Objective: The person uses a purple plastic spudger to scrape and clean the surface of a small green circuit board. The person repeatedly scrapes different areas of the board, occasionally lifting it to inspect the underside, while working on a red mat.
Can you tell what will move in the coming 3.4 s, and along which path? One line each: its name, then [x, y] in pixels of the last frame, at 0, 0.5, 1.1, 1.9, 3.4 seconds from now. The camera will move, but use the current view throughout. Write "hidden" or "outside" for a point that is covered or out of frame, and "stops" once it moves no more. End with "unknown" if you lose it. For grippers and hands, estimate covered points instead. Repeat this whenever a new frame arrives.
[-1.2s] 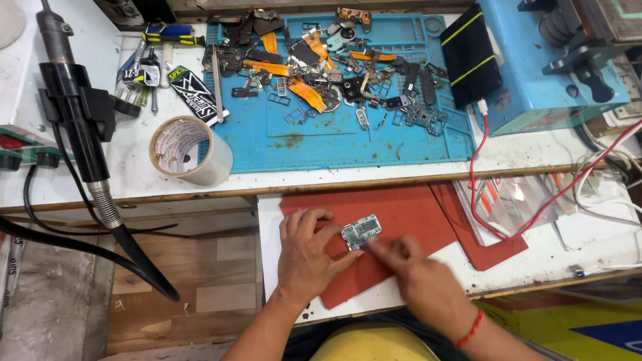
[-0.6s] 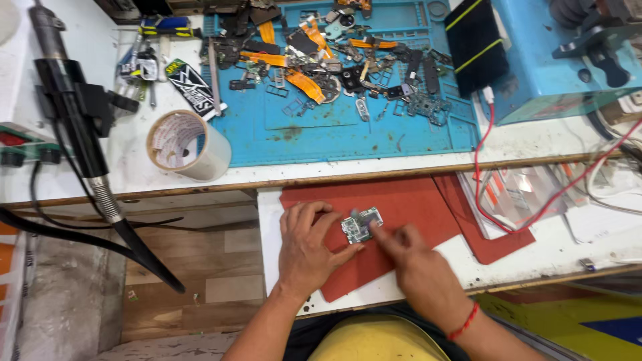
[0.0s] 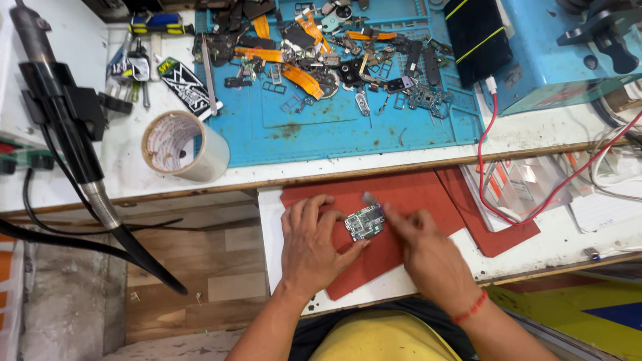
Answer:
purple plastic spudger: [378, 209] [376, 207] [385, 231] [376, 231] [383, 220]

